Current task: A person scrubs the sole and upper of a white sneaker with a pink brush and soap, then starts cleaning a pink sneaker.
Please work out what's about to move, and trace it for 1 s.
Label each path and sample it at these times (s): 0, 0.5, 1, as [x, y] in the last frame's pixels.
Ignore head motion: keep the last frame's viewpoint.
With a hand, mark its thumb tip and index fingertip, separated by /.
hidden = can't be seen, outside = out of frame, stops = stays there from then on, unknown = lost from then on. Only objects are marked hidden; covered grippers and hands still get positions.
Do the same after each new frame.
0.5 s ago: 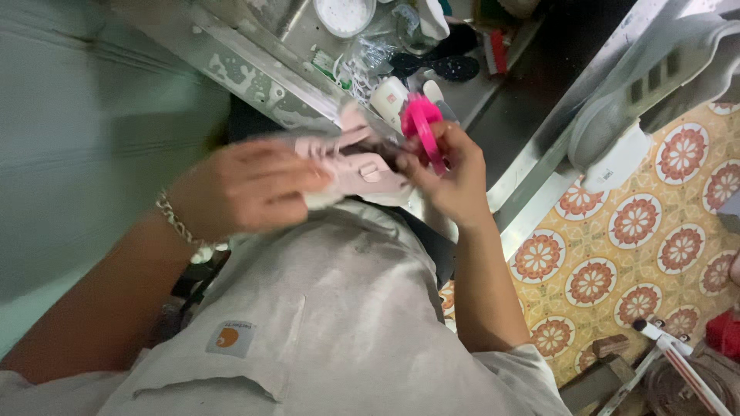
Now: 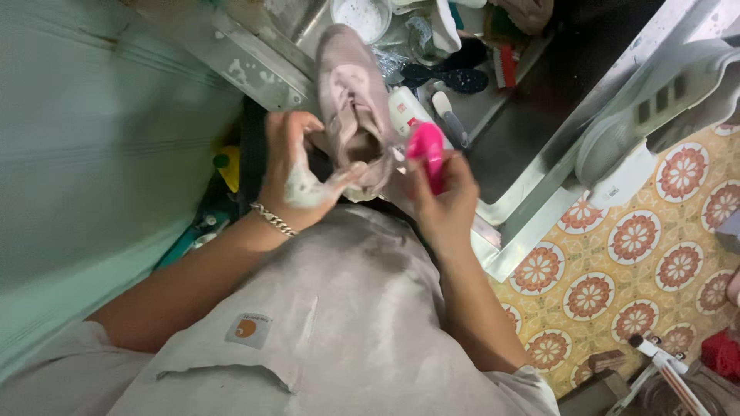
pink scrub brush: [427, 154] [479, 93] [479, 93]
left hand: [349, 155]/[320, 128] [343, 153]/[345, 140] [323, 159]/[331, 154]
right hand: [413, 161]/[425, 160] [385, 140]/[397, 135] [363, 141]/[361, 142]

